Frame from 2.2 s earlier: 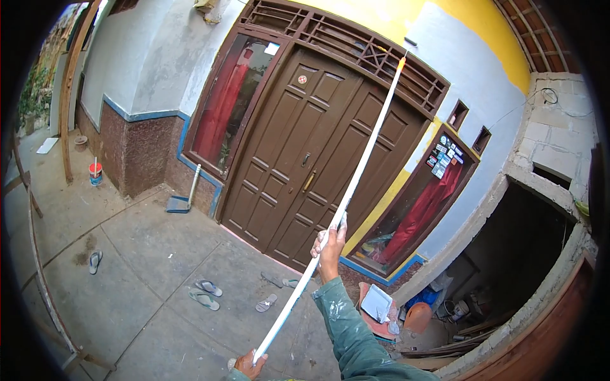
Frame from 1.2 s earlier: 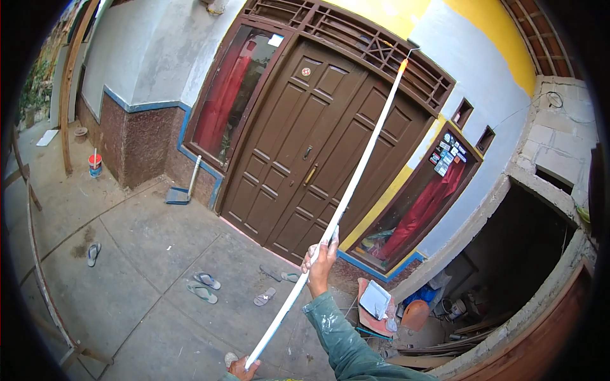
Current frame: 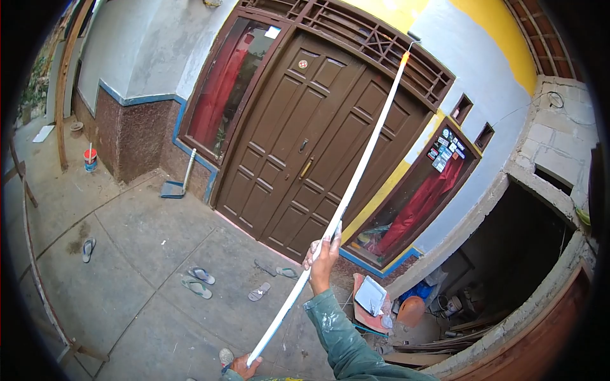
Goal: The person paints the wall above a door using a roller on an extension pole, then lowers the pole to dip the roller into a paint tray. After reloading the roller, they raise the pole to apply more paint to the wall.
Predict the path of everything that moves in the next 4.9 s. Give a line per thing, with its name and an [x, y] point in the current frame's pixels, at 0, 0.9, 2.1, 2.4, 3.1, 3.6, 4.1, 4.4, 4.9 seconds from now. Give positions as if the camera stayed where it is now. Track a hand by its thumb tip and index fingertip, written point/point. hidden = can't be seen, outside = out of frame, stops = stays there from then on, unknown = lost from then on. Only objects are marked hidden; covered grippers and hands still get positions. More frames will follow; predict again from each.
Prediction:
paint roller on white extension pole with orange handle: [344, 202] [344, 203] [381, 151] [390, 131] [384, 134] [355, 171] [352, 194] [393, 163] [420, 133]
left hand: [260, 359]/[257, 355] [258, 359]/[256, 353] [305, 294]/[298, 295] [331, 247]/[325, 249] [320, 263]/[316, 266] [275, 332]/[271, 331] [255, 354]/[250, 351] [301, 317]/[296, 315] [363, 234]/[358, 239]

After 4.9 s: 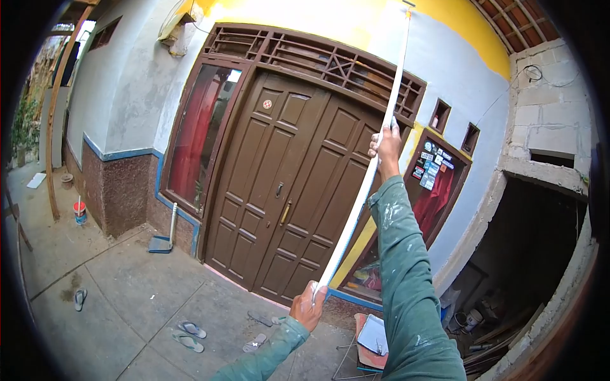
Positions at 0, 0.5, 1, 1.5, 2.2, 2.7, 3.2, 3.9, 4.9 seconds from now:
paint roller on white extension pole with orange handle: [378, 150] [376, 164] [354, 209] [348, 250] [434, 183] [437, 184] [421, 210] [417, 250] [448, 194]
left hand: [322, 288]/[320, 293] [327, 305]/[321, 308] [289, 380]/[284, 380] outside [379, 316]/[373, 316] [397, 299]/[390, 300] [366, 355]/[360, 357] outside [413, 310]/[406, 311]
right hand: [387, 126]/[389, 118] [377, 153]/[382, 144] [343, 243]/[353, 230] [333, 309]/[345, 290] [436, 165]/[436, 157] [437, 166]/[437, 159] [415, 224]/[418, 214] [407, 295]/[413, 280] [446, 178]/[446, 170]

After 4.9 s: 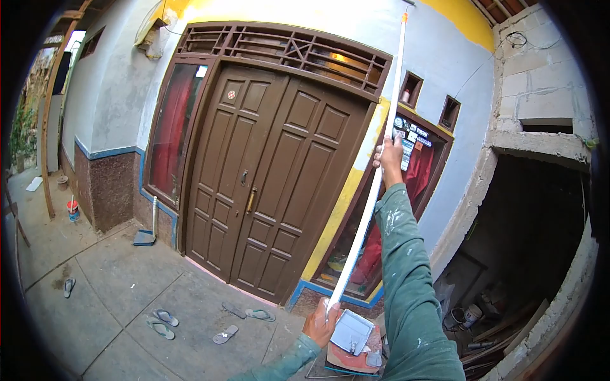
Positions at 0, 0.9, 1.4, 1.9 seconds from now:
paint roller on white extension pole with orange handle: [383, 154] [331, 220] [310, 222] [282, 225]
left hand: [337, 306]/[331, 306] outside unknown
right hand: [387, 138]/[390, 131] [312, 266]/[322, 255] unknown

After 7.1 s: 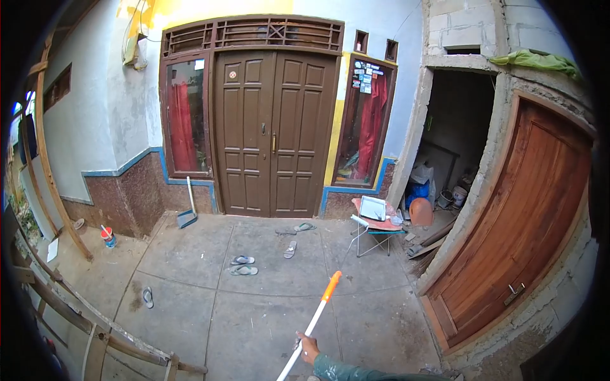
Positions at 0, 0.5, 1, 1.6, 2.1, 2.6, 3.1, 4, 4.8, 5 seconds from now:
paint roller on white extension pole with orange handle: hidden hidden hidden [295, 362] [333, 356] [366, 319] [373, 286] [368, 243] [364, 231] [362, 228]

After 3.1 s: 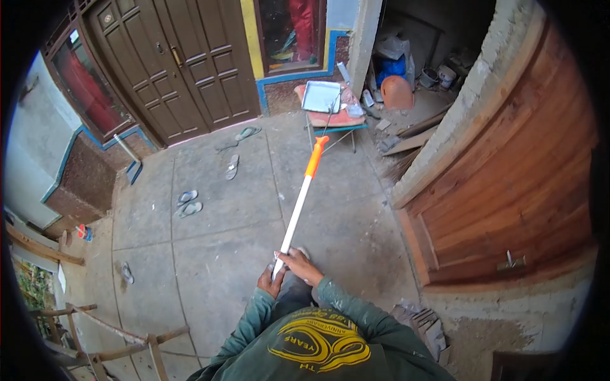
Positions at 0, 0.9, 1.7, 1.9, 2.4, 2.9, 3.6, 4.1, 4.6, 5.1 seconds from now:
paint roller on white extension pole with orange handle: [281, 261] [280, 178] [287, 148] [284, 144] [307, 132] [314, 115] [316, 104] stops
small paint-covered paintbrush: [331, 108] [331, 108] [331, 108] [331, 108] [330, 108] [336, 93] [311, 90] [313, 86] [311, 92] [315, 80]
left hand: [284, 274]/[278, 275] [287, 175]/[282, 184] [292, 147]/[288, 151] [287, 143]/[284, 147] [308, 131]/[303, 133] [314, 114]/[311, 115] [317, 103]/[313, 104] stops
right hand: [278, 254]/[277, 256] [354, 169]/[355, 171] [339, 121]/[343, 120] [335, 113]/[339, 112] [328, 112]/[335, 106] [337, 92]/[341, 89] [310, 90]/[312, 89] [311, 84]/[314, 83] [309, 91]/[311, 90] [312, 80]/[315, 78]

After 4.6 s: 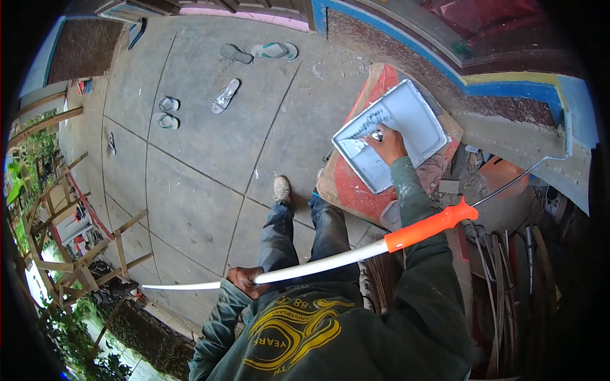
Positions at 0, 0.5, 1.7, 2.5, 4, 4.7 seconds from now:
small paint-covered paintbrush: [370, 138] [411, 111] [441, 134] [393, 178] [374, 165] [359, 133]
right hand: [367, 137]/[378, 130] [405, 109]/[418, 106] [437, 135]/[448, 130] [391, 180]/[400, 173] [373, 168]/[381, 157] [356, 142]/[359, 129]

